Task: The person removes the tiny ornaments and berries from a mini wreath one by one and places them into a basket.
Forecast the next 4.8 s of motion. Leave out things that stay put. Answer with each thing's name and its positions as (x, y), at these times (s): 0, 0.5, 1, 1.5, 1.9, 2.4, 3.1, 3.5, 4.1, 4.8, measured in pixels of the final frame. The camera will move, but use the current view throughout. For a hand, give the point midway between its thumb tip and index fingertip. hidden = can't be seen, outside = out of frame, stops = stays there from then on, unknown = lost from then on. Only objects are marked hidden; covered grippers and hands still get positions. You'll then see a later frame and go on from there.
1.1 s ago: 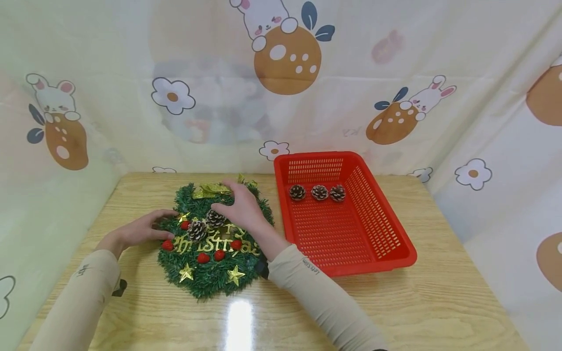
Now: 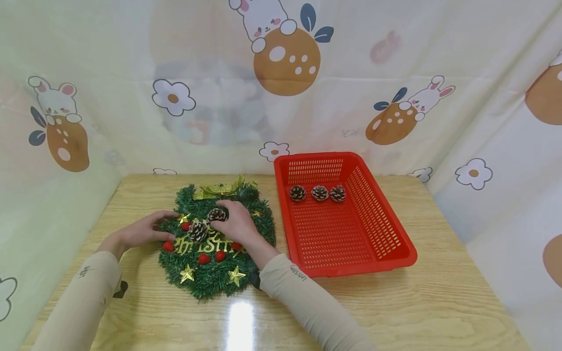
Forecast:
white-tipped pine cone: (217, 216) (218, 216) (217, 217) (217, 216) (217, 209) (224, 189) (258, 160) (283, 157) (307, 170) (309, 181)
right hand: (225, 211) (226, 213) (226, 214) (225, 213) (224, 205) (229, 186) (262, 158) (288, 156) (312, 169) (317, 178)

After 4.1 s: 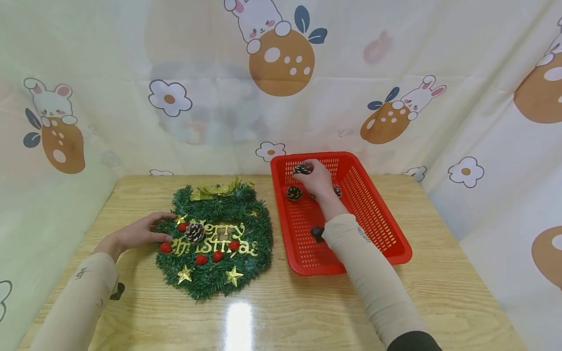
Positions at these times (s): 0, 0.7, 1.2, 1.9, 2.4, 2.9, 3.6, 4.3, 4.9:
white-tipped pine cone: (303, 170) (306, 180) (306, 181) (304, 182) stops
right hand: (308, 169) (313, 178) (312, 179) (314, 177) (309, 169) (280, 163) (240, 171) (215, 202) (209, 217)

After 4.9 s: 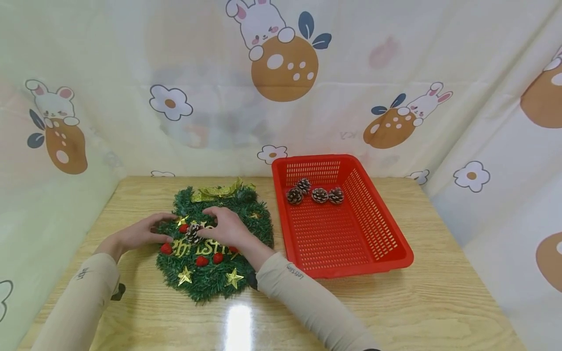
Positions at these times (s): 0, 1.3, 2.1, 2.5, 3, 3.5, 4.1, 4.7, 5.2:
white-tipped pine cone: (195, 232) (197, 229) (196, 234) (194, 231) (197, 207) (216, 184) (249, 170) (278, 159) (300, 165)
right hand: (211, 220) (203, 229) (202, 233) (201, 230) (203, 208) (220, 185) (252, 169) (283, 159) (306, 164)

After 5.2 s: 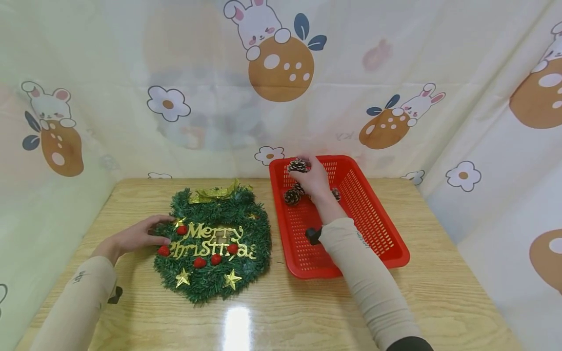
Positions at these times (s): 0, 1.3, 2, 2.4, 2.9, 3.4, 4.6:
white-tipped pine cone: (298, 166) (318, 181) (318, 183) (318, 182) (316, 181) hidden (317, 183)
right hand: (304, 164) (324, 180) (323, 182) (323, 181) (322, 181) (313, 174) (264, 183)

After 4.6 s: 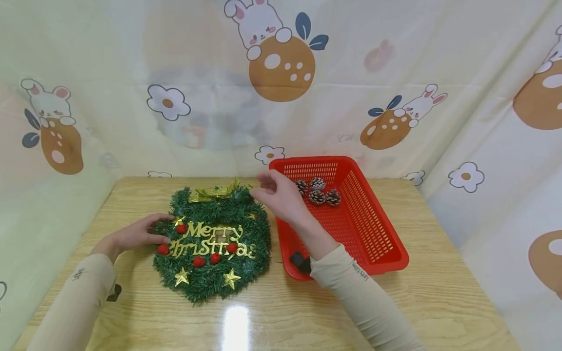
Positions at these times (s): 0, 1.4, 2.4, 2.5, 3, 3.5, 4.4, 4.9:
right hand: (264, 183) (234, 210) (239, 227) (239, 227) (241, 230) (241, 235) (240, 244) (241, 245)

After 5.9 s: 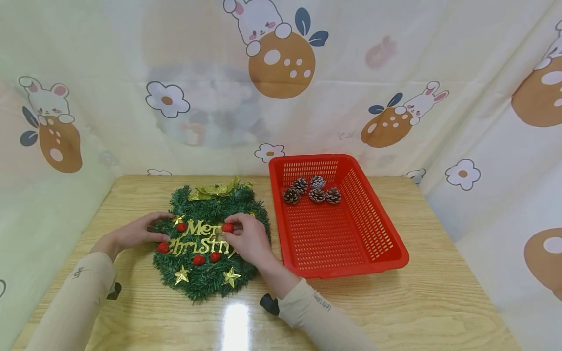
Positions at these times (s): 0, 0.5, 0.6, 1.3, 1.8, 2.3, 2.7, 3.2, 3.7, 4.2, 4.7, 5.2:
red berry ornament: (227, 227) (233, 205) (235, 200) (273, 162) (296, 161) (304, 165) (308, 167) (304, 174) (297, 180) (293, 184) (294, 184) hidden
right hand: (236, 226) (241, 204) (243, 200) (280, 163) (303, 161) (308, 164) (311, 167) (307, 175) (303, 182) (300, 185) (300, 185) (303, 182)

